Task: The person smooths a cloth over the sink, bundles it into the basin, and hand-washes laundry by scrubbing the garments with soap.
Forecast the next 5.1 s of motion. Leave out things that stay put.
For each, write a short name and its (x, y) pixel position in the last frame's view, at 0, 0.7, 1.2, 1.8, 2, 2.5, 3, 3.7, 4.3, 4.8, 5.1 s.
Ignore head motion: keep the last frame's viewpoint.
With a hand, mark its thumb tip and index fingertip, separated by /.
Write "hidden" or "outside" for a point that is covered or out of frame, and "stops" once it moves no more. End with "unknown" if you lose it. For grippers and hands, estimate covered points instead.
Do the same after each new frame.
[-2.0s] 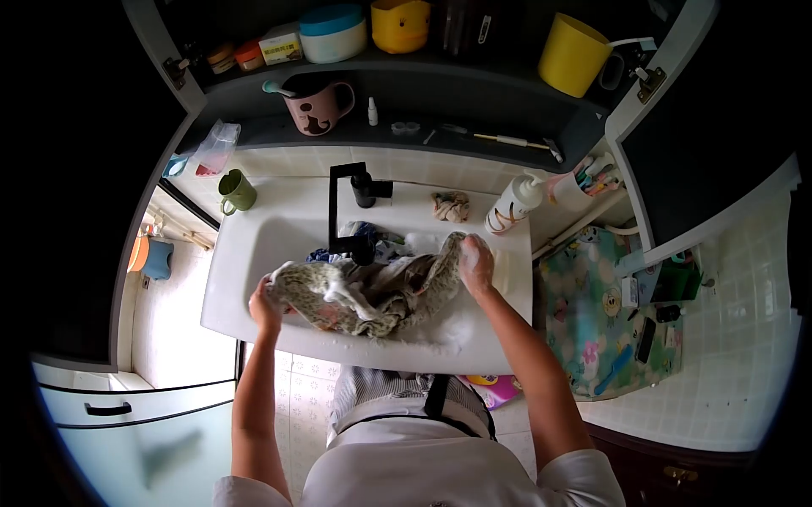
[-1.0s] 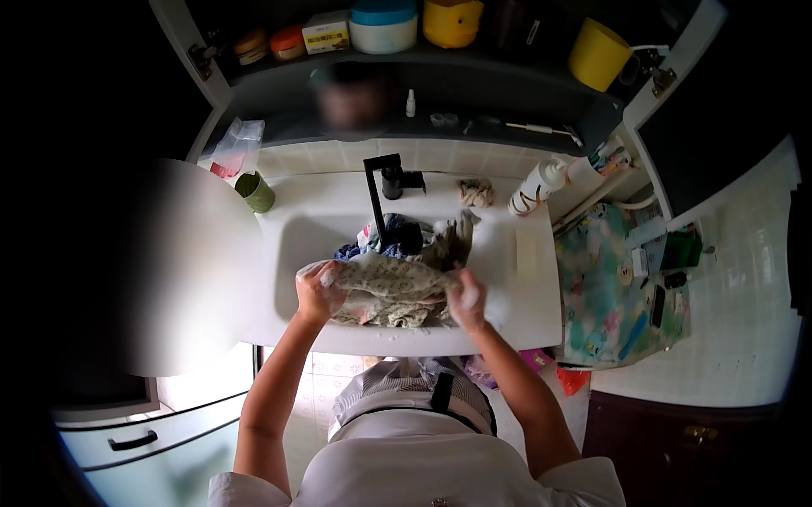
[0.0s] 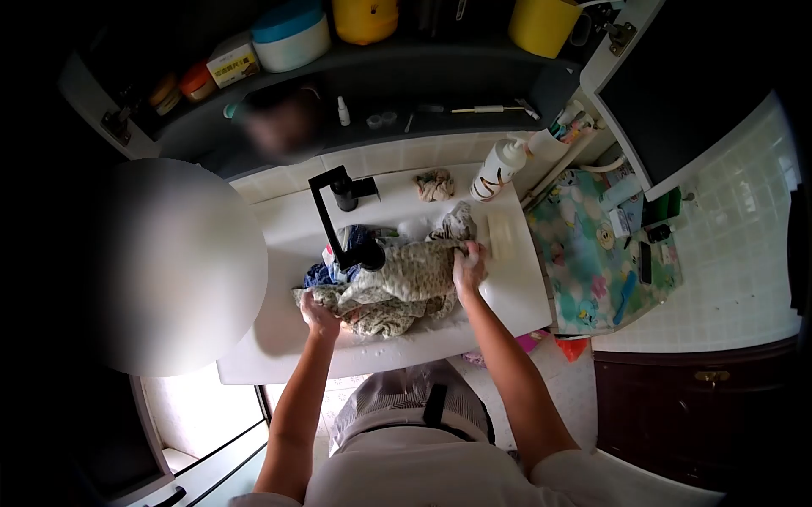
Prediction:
pale green patterned garment: (393, 286) (420, 284) (423, 283) (426, 274) (423, 283) (414, 310) (418, 307) (422, 290) (419, 284) (451, 282) (442, 283)
left hand: (311, 287)/(325, 279) (435, 286)/(421, 271) (412, 284)/(411, 273) (429, 241)/(411, 220) (429, 261)/(409, 247) (421, 294)/(418, 277) (414, 292)/(410, 288) (407, 248)/(406, 249) (404, 300)/(399, 288) (455, 321)/(460, 298) (441, 284)/(438, 262)
right hand: (457, 250)/(465, 244) (460, 271)/(466, 263) (435, 282)/(435, 281) (433, 236)/(441, 225) (425, 242)/(427, 239) (419, 341)/(416, 328) (428, 287)/(434, 279) (411, 249)/(420, 245) (431, 300)/(433, 298) (457, 262)/(465, 260) (443, 295)/(446, 279)

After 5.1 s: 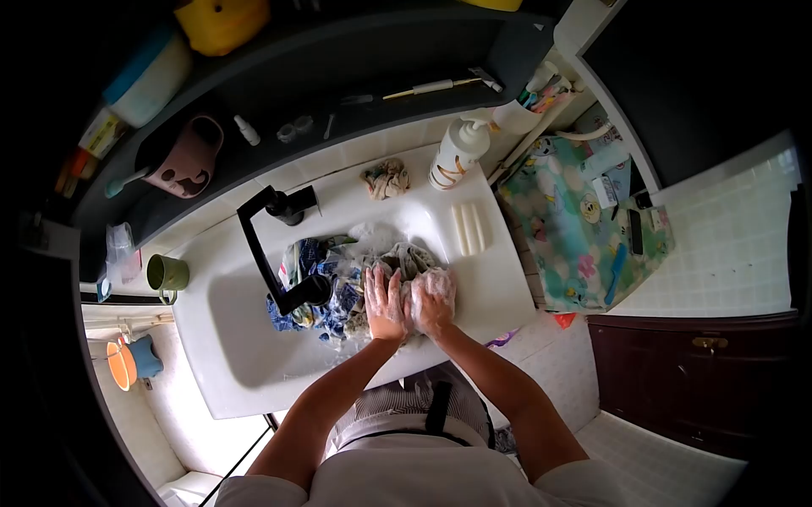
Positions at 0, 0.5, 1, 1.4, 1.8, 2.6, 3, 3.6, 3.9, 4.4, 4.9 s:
pale green patterned garment: (409, 292) (396, 272) (391, 298) (393, 300) (364, 335) (402, 306) (393, 279) (373, 318) (371, 314) (390, 301) (390, 305)
left hand: (406, 296)/(398, 273) (382, 262)/(372, 250) (388, 320)/(378, 286) (362, 324)/(365, 307) (297, 368)/(295, 359) (418, 331)/(360, 279) (354, 290)/(332, 267) (376, 335)/(363, 312) (309, 345)/(309, 336) (366, 296)/(361, 302) (367, 257)/(359, 262)
right hand: (413, 301)/(414, 281) (387, 252)/(386, 239) (415, 305)/(403, 256) (421, 282)/(416, 270) (387, 296)/(367, 282) (380, 274)/(363, 267) (478, 184)/(489, 186) (402, 316)/(403, 276) (417, 283)/(410, 269) (376, 295)/(387, 294) (385, 274)/(383, 250)

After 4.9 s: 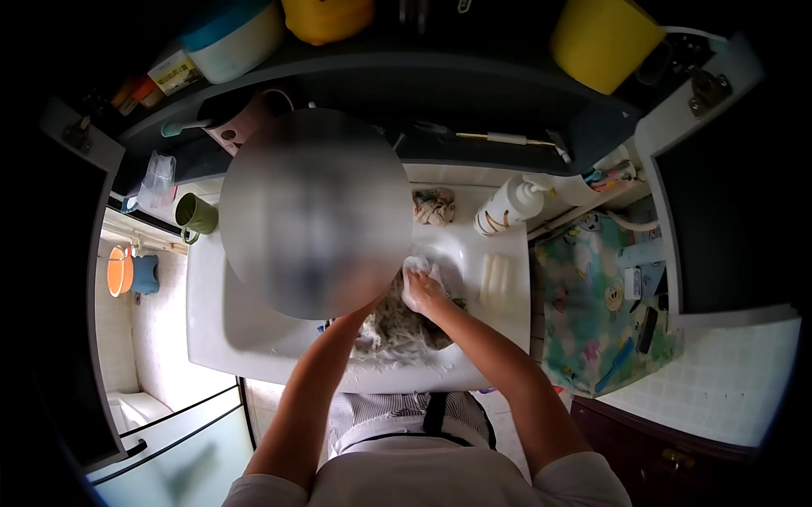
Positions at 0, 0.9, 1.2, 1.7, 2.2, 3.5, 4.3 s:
pale green patterned garment: (396, 323) (395, 302) (395, 302) (392, 283) (400, 300) (396, 325) (397, 323)
left hand: (390, 272)/(382, 274) (388, 340)/(382, 336) (398, 307)/(398, 341) (388, 269)/(392, 295) (387, 276)/(373, 262) (395, 318)/(391, 304) (399, 308)/(384, 292)
right hand: (402, 293)/(407, 270) (373, 328)/(390, 308) (393, 326)/(401, 313) (398, 266)/(400, 265) (411, 264)/(427, 252) (405, 325)/(401, 304) (412, 297)/(434, 263)

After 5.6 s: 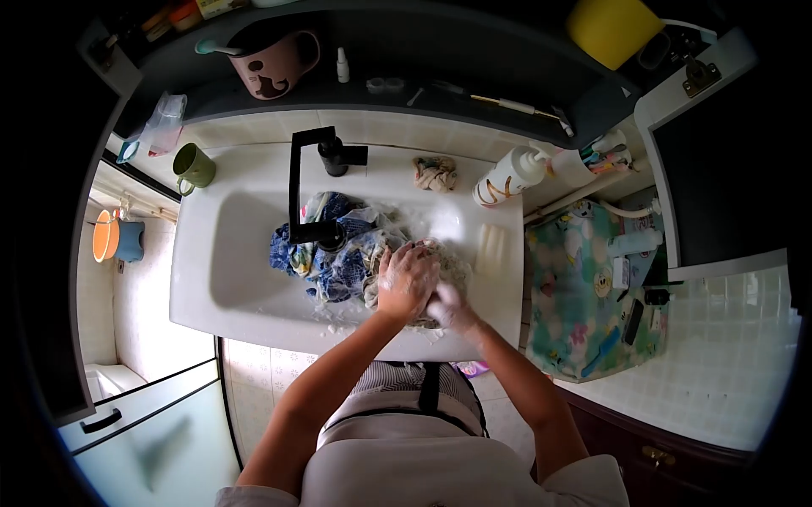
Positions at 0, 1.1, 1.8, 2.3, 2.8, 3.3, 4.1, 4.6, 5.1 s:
pale green patterned garment: (416, 281) (405, 261) (390, 280) (393, 269) (396, 280) (358, 283) (360, 255) (352, 276) (387, 292)
left hand: (434, 275)/(431, 255) (395, 232)/(384, 229) (333, 286)/(334, 279) (336, 293)/(342, 286) (335, 231)/(374, 222) (302, 224)/(316, 216) (264, 212)/(278, 202) (286, 241)/(282, 227) (364, 292)/(369, 278)
right hand: (424, 301)/(416, 288) (402, 219)/(404, 219) (429, 283)/(451, 275) (450, 253)/(455, 242) (420, 333)/(428, 316) (384, 282)/(424, 267) (469, 274)/(474, 247) (426, 264)/(435, 260) (421, 336)/(422, 321)

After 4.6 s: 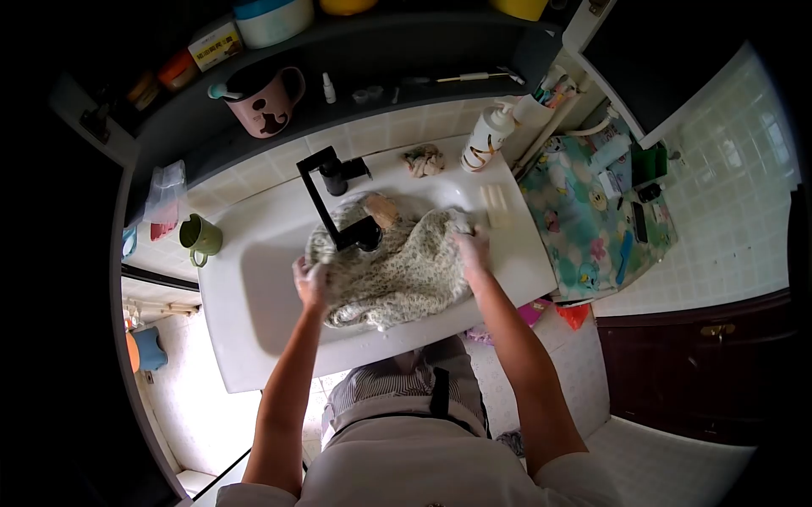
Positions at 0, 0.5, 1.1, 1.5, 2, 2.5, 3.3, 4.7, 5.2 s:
pale green patterned garment: (393, 269) (427, 273) (432, 261) (426, 260) (429, 270) (423, 280) (428, 272) (431, 262) (438, 258)
left hand: (322, 261)/(312, 254) (405, 285)/(404, 272) (425, 268)/(418, 259) (418, 261)/(408, 246) (422, 228)/(416, 222) (402, 316)/(402, 310) (432, 272)/(432, 251) (432, 284)/(420, 258) (433, 240)/(432, 237)
right hand: (452, 232)/(457, 228) (476, 292)/(469, 281) (428, 269)/(430, 263) (413, 235)/(406, 232) (430, 223)/(446, 211) (436, 241)/(439, 247) (438, 279)/(436, 266) (431, 283)/(436, 265) (441, 237)/(448, 228)

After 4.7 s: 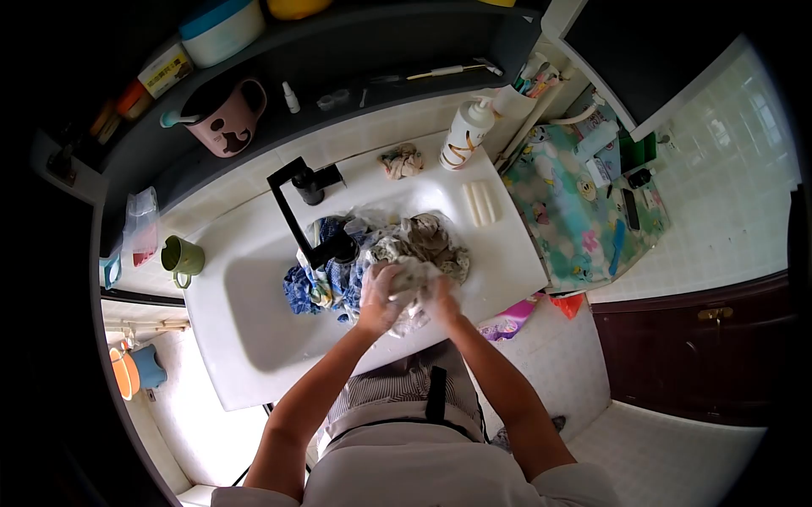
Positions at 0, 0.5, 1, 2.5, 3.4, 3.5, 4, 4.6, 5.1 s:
pale green patterned garment: (414, 269) (421, 264) (416, 247) (424, 269) (418, 263) (416, 264) (413, 265) (421, 292) (411, 296)
left hand: (415, 294)/(401, 268) (415, 245)/(413, 242) (405, 226)/(402, 224) (430, 269)/(422, 255) (410, 264)/(403, 243) (408, 261)/(399, 239) (405, 248)/(395, 238) (424, 268)/(418, 272) (402, 296)/(395, 276)
right hand: (416, 289)/(419, 270) (423, 241)/(429, 232) (421, 225)/(423, 216) (430, 313)/(440, 309) (411, 255)/(417, 243) (406, 246)/(411, 236) (405, 231)/(407, 226) (431, 293)/(433, 289) (415, 282)/(416, 275)

